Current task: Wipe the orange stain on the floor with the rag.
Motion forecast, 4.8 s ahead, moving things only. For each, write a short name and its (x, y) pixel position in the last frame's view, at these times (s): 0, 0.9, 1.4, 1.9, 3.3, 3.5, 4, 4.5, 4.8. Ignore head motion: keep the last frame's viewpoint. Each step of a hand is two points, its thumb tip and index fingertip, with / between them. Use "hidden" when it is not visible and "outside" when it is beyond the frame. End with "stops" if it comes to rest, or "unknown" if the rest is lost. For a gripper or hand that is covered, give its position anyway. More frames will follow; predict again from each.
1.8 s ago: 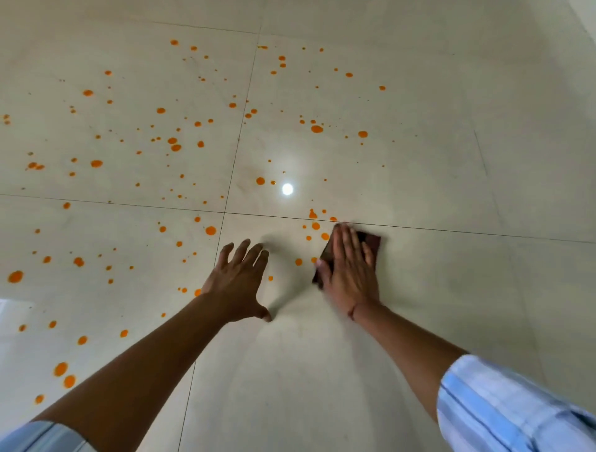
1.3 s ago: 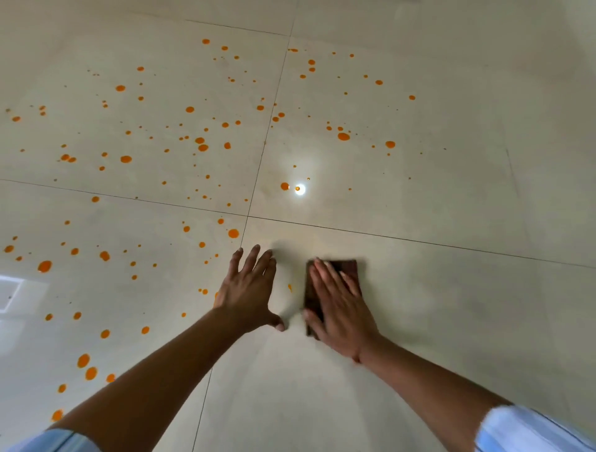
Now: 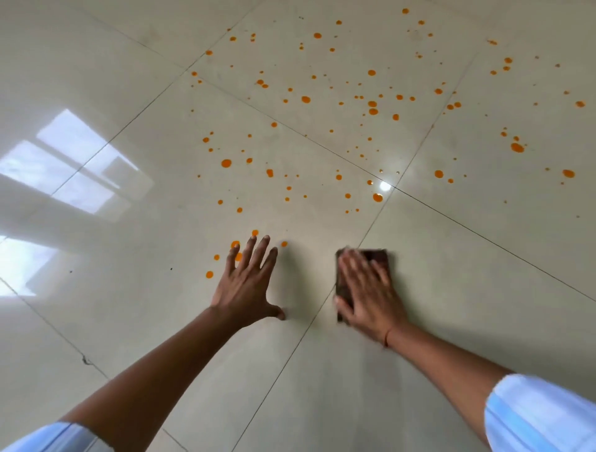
dark brown folded rag: (363, 284) (263, 237) (217, 274) (212, 250) (289, 196) (316, 205) (343, 196) (375, 182) (368, 162)
left hand: (289, 313)/(272, 243) (202, 329)/(156, 266) (201, 326)/(156, 266) (200, 326)/(155, 266) (261, 274)/(229, 207) (284, 256)/(244, 198) (289, 255)/(275, 188) (322, 251)/(316, 184) (324, 249)/(316, 184)
right hand: (337, 294)/(345, 254) (235, 247)/(254, 213) (197, 291)/(197, 253) (188, 264)/(194, 228) (279, 214)/(266, 183) (299, 221)/(293, 190) (321, 205)/(325, 173) (352, 187)/(368, 160) (345, 164)/(362, 141)

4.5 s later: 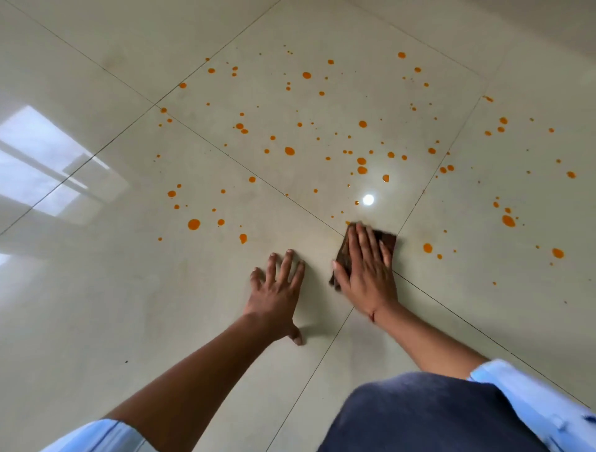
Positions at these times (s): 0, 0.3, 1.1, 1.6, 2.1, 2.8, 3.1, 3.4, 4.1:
dark brown folded rag: (363, 258) (357, 233) (300, 246) (252, 263) (231, 209) (198, 215) (200, 265) (179, 207) (241, 178)
left hand: (300, 338)/(298, 257) (302, 336)/(298, 257) (257, 315)/(225, 246) (221, 309)/(187, 244) (145, 288)/(117, 211) (140, 289)/(116, 216) (140, 289)/(115, 215) (140, 289)/(116, 215) (182, 260)/(166, 189)
right hand: (337, 262)/(356, 230) (331, 235)/(351, 206) (283, 262)/(275, 225) (242, 285)/(228, 250) (203, 225)/(210, 186) (171, 228)/(181, 192) (177, 286)/(178, 245) (152, 217)/(164, 183) (214, 187)/(229, 159)

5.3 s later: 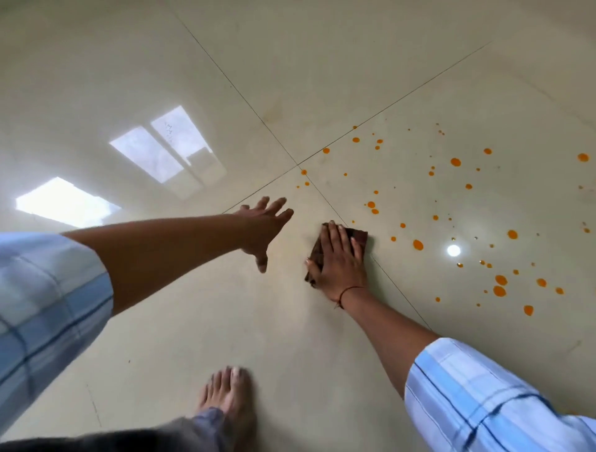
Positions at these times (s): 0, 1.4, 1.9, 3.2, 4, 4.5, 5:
dark brown folded rag: (336, 255) (302, 192) (341, 156) (387, 156) (383, 204) (439, 218) (431, 245)
left hand: (264, 270)/(289, 205) (256, 222)/(272, 168) (280, 199)/(287, 139) (308, 215)/(341, 158) (314, 216)/(342, 157) (358, 231)/(392, 173) (360, 231)/(396, 173)
right hand: (308, 260)/(325, 226) (282, 191)/(298, 168) (319, 155)/(337, 136) (366, 153)/(382, 133) (359, 201)/(379, 179) (415, 205)/(448, 195) (407, 233)/(442, 220)

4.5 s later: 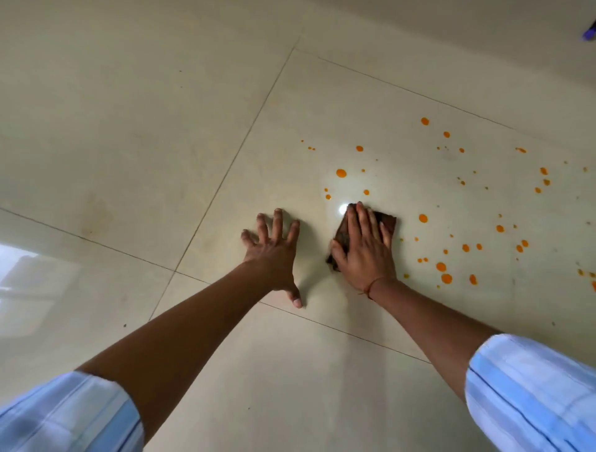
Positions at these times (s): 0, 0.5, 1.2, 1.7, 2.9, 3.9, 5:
dark brown folded rag: (363, 240) (374, 274) (421, 252) (457, 300) (385, 246) (350, 216) (348, 148)
left hand: (298, 307)/(293, 218) (300, 305)/(297, 216) (340, 316)/(362, 236) (378, 325)/(385, 241) (349, 294)/(324, 213) (283, 240)/(284, 162) (282, 239)/(284, 160)
right hand: (335, 240)/(355, 210) (347, 276)/(367, 240) (396, 249)/(416, 223) (427, 301)/(446, 267) (366, 263)/(365, 224) (328, 225)/(336, 191) (327, 142)/(342, 130)

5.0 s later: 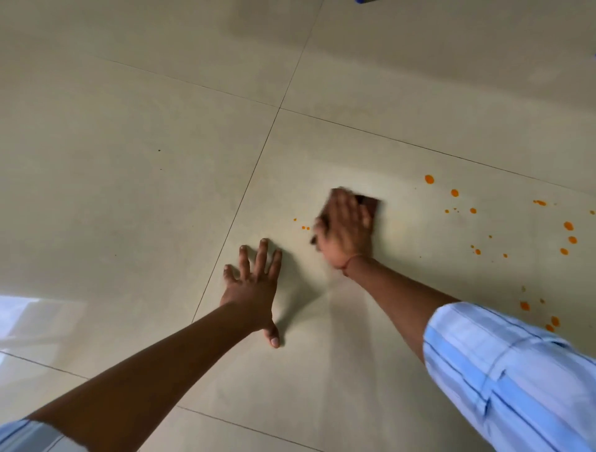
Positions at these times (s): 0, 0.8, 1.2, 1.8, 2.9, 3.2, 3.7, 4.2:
dark brown folded rag: (346, 222) (366, 254) (441, 308) (576, 414) (507, 320) (478, 309) (495, 299) (490, 270)
left hand: (277, 343)/(275, 247) (296, 330)/(277, 238) (367, 339)/(388, 256) (453, 400)/(503, 331) (431, 335)/(426, 250) (427, 332)/(426, 249) (427, 329)/(430, 249) (422, 298)/(430, 224)
right hand: (322, 220)/(337, 198) (345, 256)/(352, 226) (416, 305)/(429, 272) (552, 392)/(577, 375) (481, 319)/(492, 285) (450, 311)/(464, 277) (477, 317)/(467, 275) (467, 270)/(473, 240)

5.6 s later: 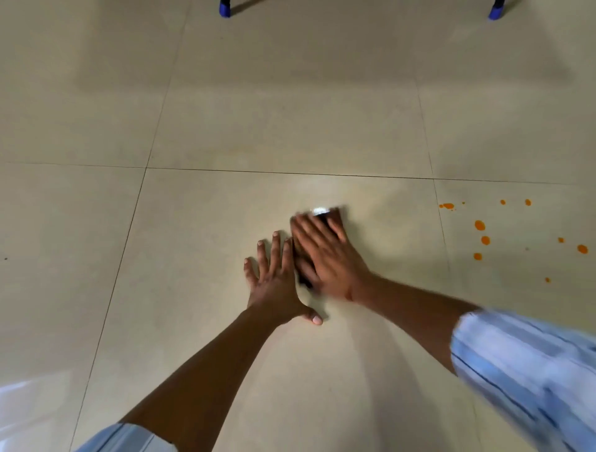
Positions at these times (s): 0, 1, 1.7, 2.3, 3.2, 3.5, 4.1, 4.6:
dark brown folded rag: (319, 246) (252, 235) (335, 255) (422, 299) (441, 328) (467, 337) outside outside
left hand: (324, 319)/(285, 236) (205, 360)/(174, 265) (214, 354)/(222, 261) (340, 350)/(331, 255) (338, 350)/(358, 269) (376, 393)/(412, 305) (386, 394)/(426, 308) outside/(489, 365)
right hand: (301, 256)/(301, 222) (228, 246)/(231, 212) (313, 267)/(318, 230) (394, 305)/(405, 266) (411, 328)/(433, 291) (435, 331)/(459, 299) (465, 443)/(492, 402) outside

